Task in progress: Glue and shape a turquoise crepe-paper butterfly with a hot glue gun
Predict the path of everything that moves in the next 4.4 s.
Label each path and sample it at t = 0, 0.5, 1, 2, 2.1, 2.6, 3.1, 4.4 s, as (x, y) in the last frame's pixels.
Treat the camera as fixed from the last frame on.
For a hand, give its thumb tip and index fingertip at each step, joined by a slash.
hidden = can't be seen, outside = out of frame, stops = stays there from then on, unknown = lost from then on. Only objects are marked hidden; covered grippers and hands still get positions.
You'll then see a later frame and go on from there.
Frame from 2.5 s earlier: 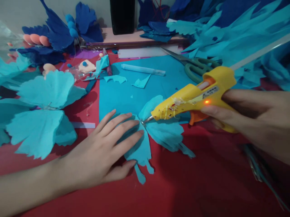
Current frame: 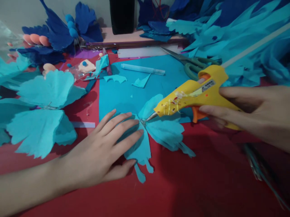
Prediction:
yellow hot glue gun: hidden (203, 92) (201, 94) (197, 96) (197, 96) (196, 98) (197, 98) (200, 95)

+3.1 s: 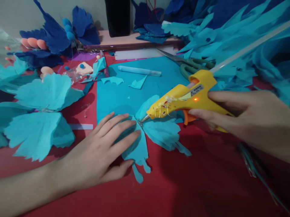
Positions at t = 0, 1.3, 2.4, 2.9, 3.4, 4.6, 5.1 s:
yellow hot glue gun: (191, 99) (193, 97) (195, 95) (193, 98) hidden (197, 95) (195, 97)
right hand: (189, 113)/(219, 119) (189, 113)/(218, 120) (190, 111)/(214, 117) (192, 114)/(232, 121) unknown

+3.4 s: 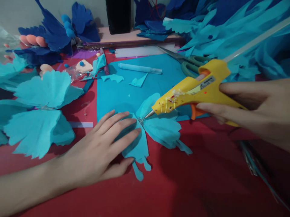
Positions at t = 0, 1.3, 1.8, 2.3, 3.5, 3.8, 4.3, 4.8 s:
yellow hot glue gun: hidden (198, 92) (196, 94) (195, 95) (199, 77) (197, 82) (198, 81) (200, 66)
left hand: (130, 154)/(139, 133) (130, 154)/(139, 133) (129, 155)/(139, 132) (130, 154)/(139, 132) (123, 152)/(139, 130) (127, 153)/(140, 132) (129, 154)/(138, 132) (121, 152)/(129, 156)

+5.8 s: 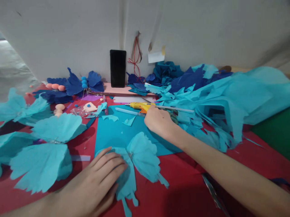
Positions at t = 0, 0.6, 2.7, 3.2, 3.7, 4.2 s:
turquoise crepe-paper butterfly: (130, 156) (131, 156) (142, 160) (142, 158) (143, 160) (143, 163)
left hand: (114, 175)/(131, 170) (117, 179)/(130, 172) (116, 187)/(134, 177) (113, 186)/(130, 181) (110, 192)/(128, 186) (107, 193)/(130, 190)

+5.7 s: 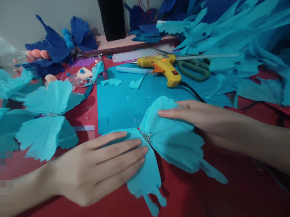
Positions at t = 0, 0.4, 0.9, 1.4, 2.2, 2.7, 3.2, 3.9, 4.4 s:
left hand: (122, 176)/(142, 167) (122, 174)/(143, 166) (123, 182)/(148, 178) (122, 186)/(146, 173) (121, 189)/(145, 174) (123, 183)/(146, 171) (121, 171)/(143, 159) (116, 178)/(142, 162) (119, 180)/(145, 164)
right hand: (153, 117)/(163, 117) (156, 124)/(164, 119) (155, 118)/(170, 124) (156, 121)/(168, 121) (154, 116)/(165, 121) (157, 114)/(169, 118) (156, 111)/(168, 114) (157, 115)/(167, 120) (156, 114)/(167, 118)

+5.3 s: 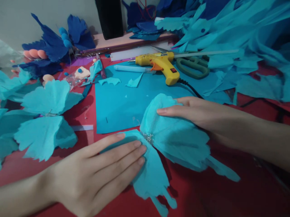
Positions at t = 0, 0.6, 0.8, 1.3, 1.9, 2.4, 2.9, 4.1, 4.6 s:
turquoise crepe-paper butterfly: (148, 138) (152, 138) (155, 136) (154, 139) (157, 140) (161, 150) (160, 158) (157, 150) (157, 150)
left hand: (118, 176)/(143, 162) (120, 178)/(145, 164) (119, 179)/(144, 167) (124, 181)/(145, 166) (118, 176)/(142, 162) (123, 197)/(146, 186) (126, 204)/(145, 191) (124, 188)/(146, 170) (123, 187)/(145, 170)
right hand: (152, 115)/(161, 117) (154, 113)/(167, 118) (155, 114)/(167, 116) (155, 116)/(169, 120) (156, 112)/(163, 115) unknown

